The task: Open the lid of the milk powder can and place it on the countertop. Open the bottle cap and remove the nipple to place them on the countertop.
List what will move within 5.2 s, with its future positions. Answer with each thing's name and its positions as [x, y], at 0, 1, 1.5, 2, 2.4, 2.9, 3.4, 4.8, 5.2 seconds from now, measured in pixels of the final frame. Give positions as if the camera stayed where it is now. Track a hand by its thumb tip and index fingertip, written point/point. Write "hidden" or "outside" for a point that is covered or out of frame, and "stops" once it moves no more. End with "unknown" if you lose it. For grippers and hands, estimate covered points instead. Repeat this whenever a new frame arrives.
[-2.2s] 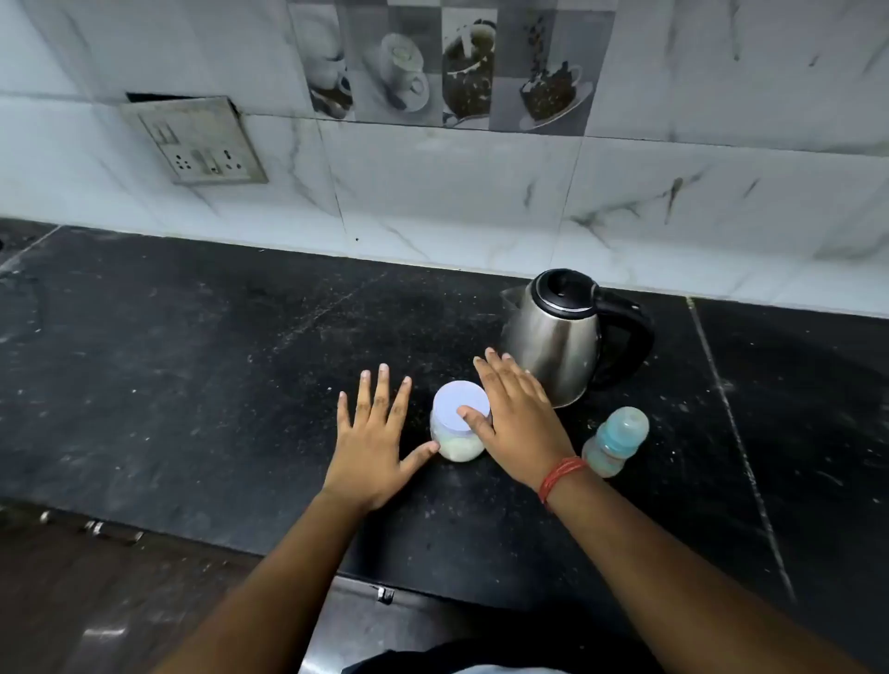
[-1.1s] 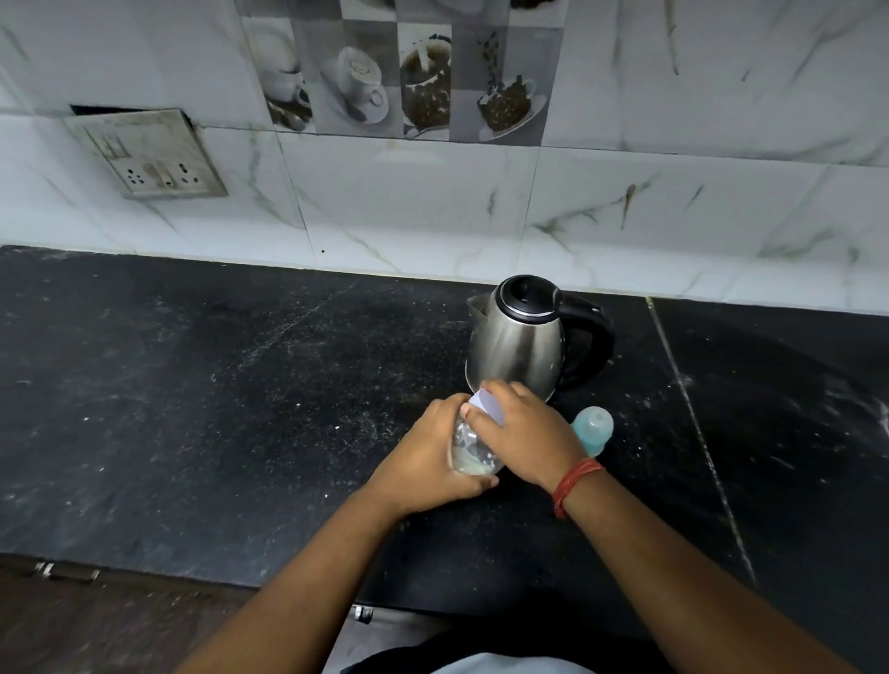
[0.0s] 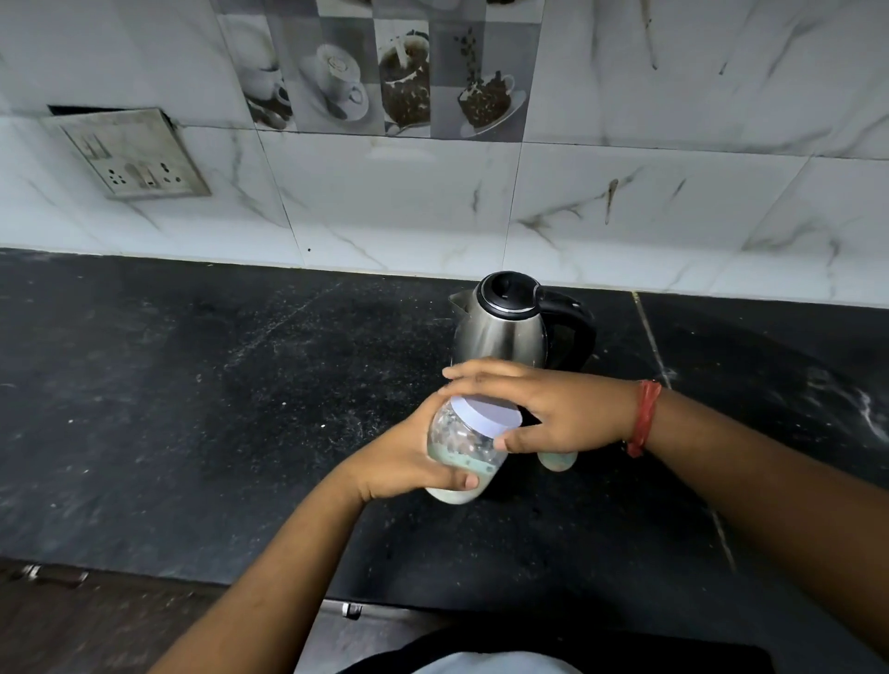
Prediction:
clear milk powder jar: [465, 454] [479, 445] [474, 439] [416, 407] [385, 424] [383, 431] [392, 428] stops
lavender jar lid: [486, 413] [502, 403] [499, 392] [496, 390] [451, 436] [453, 446] [456, 445] hidden hidden
clear baby bottle: [557, 457] [557, 457] [557, 457] [557, 457] [557, 457] [557, 457] hidden [489, 435] [493, 442]
clear dome bottle cap: [577, 419] [577, 419] [577, 419] [577, 419] [577, 419] [577, 419] [577, 419] [529, 395] [534, 406]
bottle nipple with blue ring: [567, 433] [567, 433] [567, 433] [567, 433] [567, 433] [567, 433] hidden [507, 411] [517, 424]
mint green measuring scoop: [461, 461] [475, 456] [473, 451] hidden hidden hidden hidden [386, 434] [386, 434]
left hand: [474, 483]/[468, 399] [486, 483]/[480, 392] [484, 477]/[474, 387] [445, 448]/[410, 369] [408, 459]/[383, 400] [406, 468]/[354, 405] [438, 404]/[400, 345] [506, 448]/[498, 402] [517, 463]/[505, 417]
right hand: [491, 442]/[443, 389] [497, 445]/[482, 360] [477, 417]/[490, 341] [470, 414]/[481, 357] [442, 453]/[467, 430] [445, 473]/[466, 431] [480, 414]/[498, 375] [505, 396]/[519, 391] [505, 396]/[527, 417]

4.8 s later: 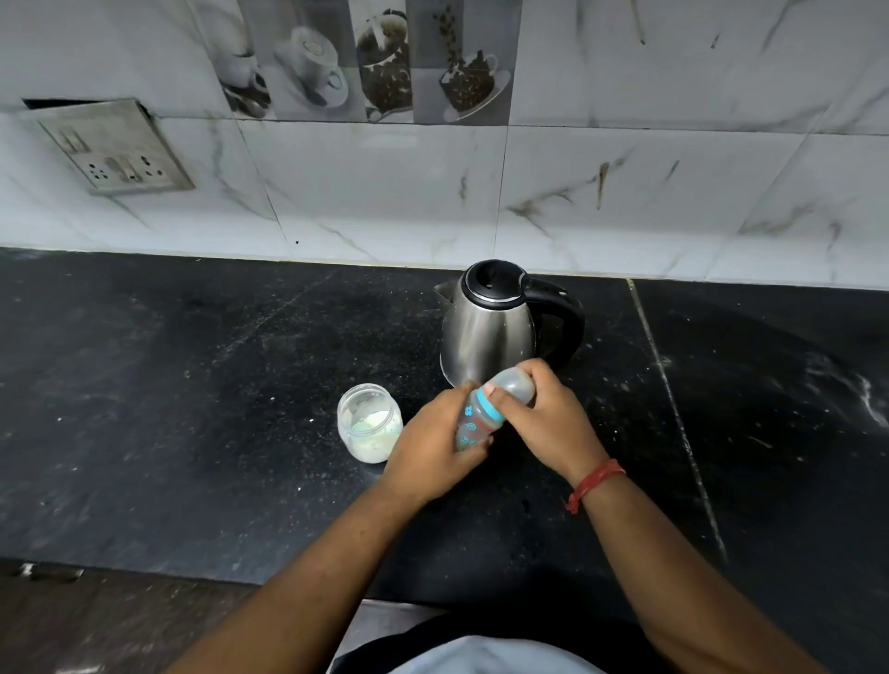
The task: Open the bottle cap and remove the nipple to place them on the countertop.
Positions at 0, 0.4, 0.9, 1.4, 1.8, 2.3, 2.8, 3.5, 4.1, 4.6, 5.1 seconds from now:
clear baby bottle: [472, 428] [476, 435] [457, 435] [458, 441] [466, 434] [488, 432] [489, 445] [499, 416] [483, 411] [480, 419] [476, 418]
clear dome bottle cap: [513, 386] [517, 398] [583, 387] [589, 438] [603, 439] stops
bottle nipple with blue ring: [492, 403] [503, 416] [471, 393] [468, 402] [479, 397] [509, 390] [517, 387] [519, 366] [498, 369] stops
left hand: [491, 440]/[483, 394] [501, 456]/[490, 409] [486, 438]/[474, 399] [483, 444]/[473, 404] [497, 442]/[480, 395] [520, 440]/[514, 400] [515, 469]/[519, 453] [505, 433]/[514, 422] [514, 426]/[507, 393] [510, 430]/[505, 397] [504, 431]/[501, 387]
right hand: [488, 388]/[504, 382] [489, 388]/[512, 409] [560, 391]/[578, 375] [575, 451]/[594, 421] [507, 389]/[511, 386] [470, 393]/[473, 385] [477, 407]/[482, 396] [481, 380]/[477, 369] [488, 378]/[506, 341] [508, 382]/[514, 332] [497, 398]/[510, 332]

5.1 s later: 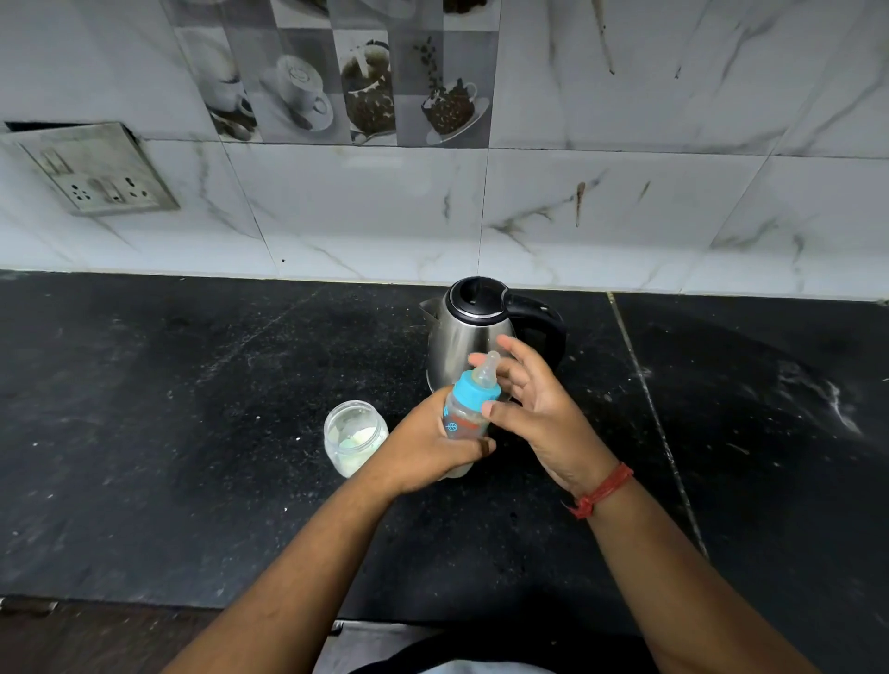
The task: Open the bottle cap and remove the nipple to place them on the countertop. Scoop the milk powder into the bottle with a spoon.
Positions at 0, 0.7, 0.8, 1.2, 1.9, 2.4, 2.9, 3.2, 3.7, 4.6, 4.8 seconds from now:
clear baby bottle: [461, 432] [464, 432] [465, 431] [465, 431] [463, 430] [468, 425] [495, 417] [517, 429] [526, 440] stops
bottle nipple with blue ring: [478, 385] [483, 386] [484, 384] [483, 386] [481, 380] [507, 363] [596, 397] [636, 432] [630, 452] stops
left hand: [489, 444]/[486, 401] [491, 446]/[489, 406] [493, 446]/[489, 403] [492, 447]/[489, 404] [493, 443]/[484, 401] [501, 445]/[485, 398] [519, 439]/[506, 396] [531, 448]/[528, 410] [532, 457]/[532, 429] [445, 400]/[420, 351] [380, 404]/[351, 353]
right hand: [481, 412]/[493, 346] [466, 410]/[491, 349] [476, 409]/[494, 349] [465, 407]/[492, 347] [475, 405]/[496, 342] [493, 387]/[506, 347] [575, 410]/[593, 382] [617, 445]/[644, 408] [617, 472]/[635, 431] [520, 371]/[532, 324] [440, 386]/[442, 340]

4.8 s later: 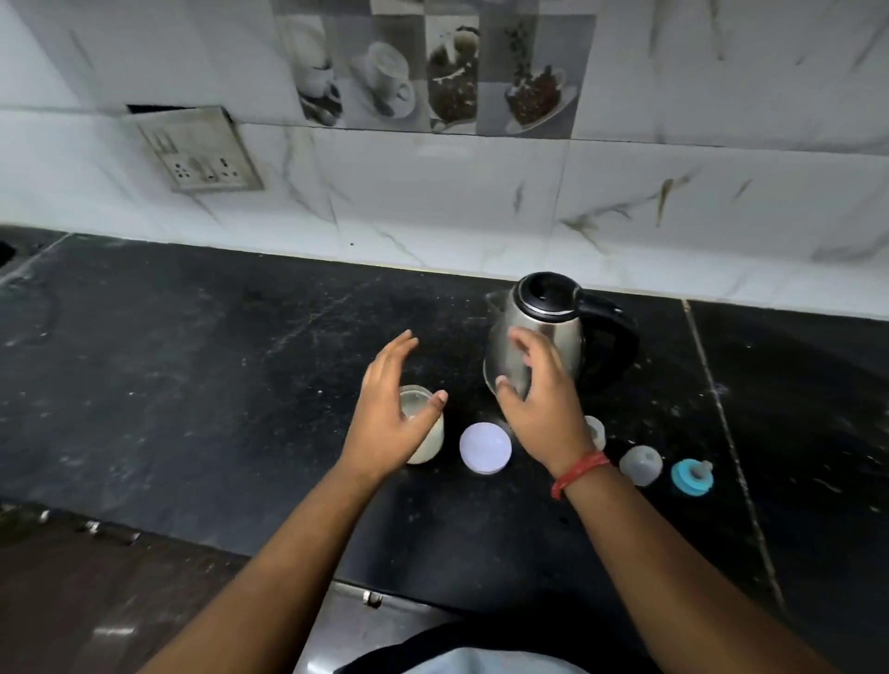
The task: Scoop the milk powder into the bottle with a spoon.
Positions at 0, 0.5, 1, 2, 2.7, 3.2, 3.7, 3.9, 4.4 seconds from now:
clear milk powder jar: [418, 425] [411, 424] [430, 421] [495, 392] [478, 398] [470, 402] [481, 406] [481, 404] [473, 400]
mint green measuring scoop: hidden hidden [435, 429] hidden hidden [477, 403] [482, 414] [479, 412] [474, 406]
left hand: [443, 392]/[418, 338] [425, 451]/[386, 383] [448, 450]/[433, 390] [514, 430]/[518, 373] [505, 433]/[495, 369] [493, 434]/[464, 367] [502, 441]/[473, 373] [501, 440]/[473, 373] [494, 433]/[461, 367]
right hand: [503, 380]/[509, 334] [437, 450]/[438, 390] [467, 433]/[456, 395] [506, 412]/[505, 399] [492, 413]/[482, 405] [492, 395]/[485, 391] [493, 408]/[487, 402] [494, 403]/[489, 401] [490, 398]/[488, 400]

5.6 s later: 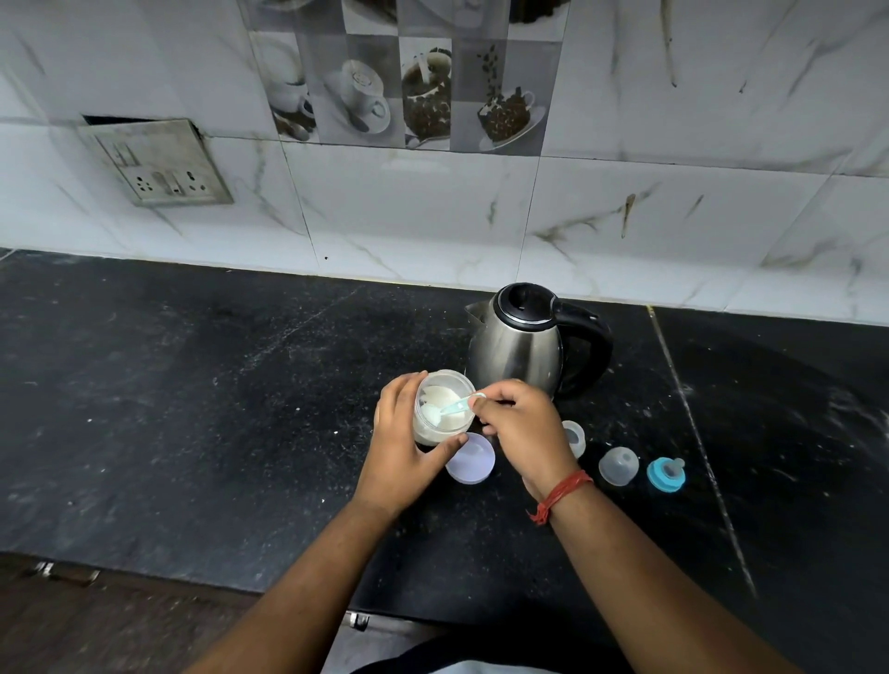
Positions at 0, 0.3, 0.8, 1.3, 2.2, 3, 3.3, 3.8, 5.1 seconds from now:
clear milk powder jar: [442, 409] [441, 410] [434, 411] [402, 423] [395, 427] stops
clear baby bottle: [569, 442] [569, 442] [569, 442] [569, 442] [569, 442] [570, 449] [557, 438] [529, 412] [518, 405]
mint green measuring scoop: [450, 409] [448, 411] [452, 404] [459, 400] [532, 389] [628, 408] [616, 405] [563, 393] [550, 387]
left hand: [467, 433]/[428, 374] [467, 433]/[428, 375] [458, 434]/[420, 377] [421, 447]/[392, 398] [485, 411]/[457, 360] [579, 465]/[566, 422] [566, 452]/[559, 414] [543, 424]/[532, 382] [538, 413]/[526, 375]
right hand: [473, 397]/[470, 402] [464, 404]/[464, 409] [478, 399]/[475, 404] [484, 405]/[485, 407] [555, 399]/[556, 403] [652, 422]/[649, 422] [642, 415]/[638, 413] [593, 393]/[586, 393] [576, 389]/[570, 388]

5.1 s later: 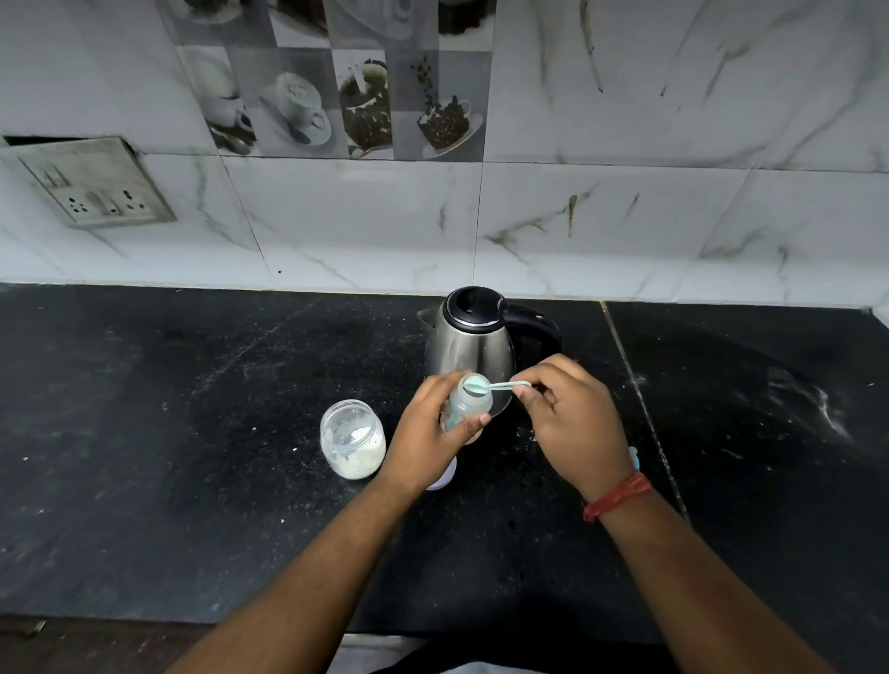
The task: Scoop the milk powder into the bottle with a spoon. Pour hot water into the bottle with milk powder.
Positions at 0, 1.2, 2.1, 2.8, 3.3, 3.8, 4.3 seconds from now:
clear baby bottle: [467, 407] [515, 450] stops
mint green measuring scoop: [495, 386] [567, 411] [365, 398] [354, 424] stops
left hand: [489, 413]/[476, 376] [514, 463]/[489, 409] [310, 433]/[282, 381] [315, 428]/[286, 382] [357, 407]/[327, 350] [493, 441]/[478, 385] [527, 461]/[505, 405]
right hand: [520, 387]/[514, 387] [599, 421]/[594, 418] [380, 385]/[375, 391] [354, 410]/[354, 416] [393, 392]/[392, 388] [535, 383]/[530, 379] [567, 364]/[572, 354]

